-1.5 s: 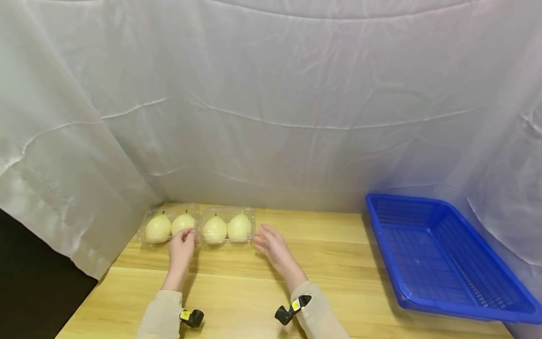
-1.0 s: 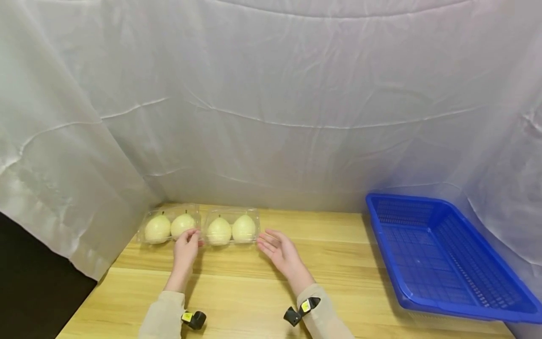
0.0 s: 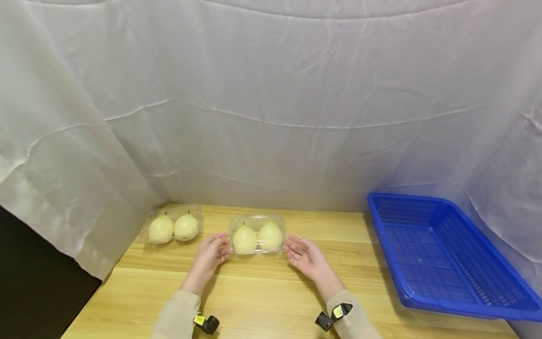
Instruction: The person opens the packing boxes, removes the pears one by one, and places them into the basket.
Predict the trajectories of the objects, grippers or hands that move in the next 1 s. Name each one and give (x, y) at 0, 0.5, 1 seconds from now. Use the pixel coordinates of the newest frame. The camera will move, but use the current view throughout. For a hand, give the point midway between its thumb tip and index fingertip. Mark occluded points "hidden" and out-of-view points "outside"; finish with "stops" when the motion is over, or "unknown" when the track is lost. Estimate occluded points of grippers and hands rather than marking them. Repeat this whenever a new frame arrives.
clear plastic clamshell box: (257, 235) (269, 241) (280, 248)
yellow pear: (270, 236) (282, 243) (294, 251)
yellow pear: (245, 239) (255, 244) (267, 250)
left hand: (228, 237) (241, 240) (252, 246)
right hand: (293, 237) (302, 245) (314, 254)

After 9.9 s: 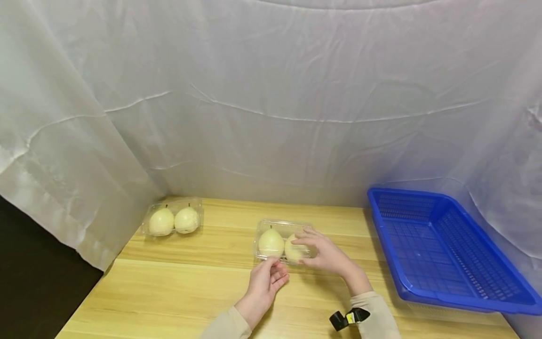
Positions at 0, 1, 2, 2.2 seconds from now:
right hand: (298, 252) (300, 243) (306, 230) (307, 230)

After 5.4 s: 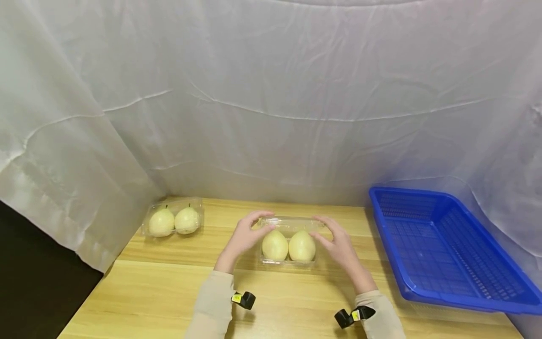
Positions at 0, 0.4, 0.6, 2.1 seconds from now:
left hand: (277, 220) (276, 217) (275, 214) (264, 221)
right hand: (314, 225) (323, 218) (326, 217) (319, 237)

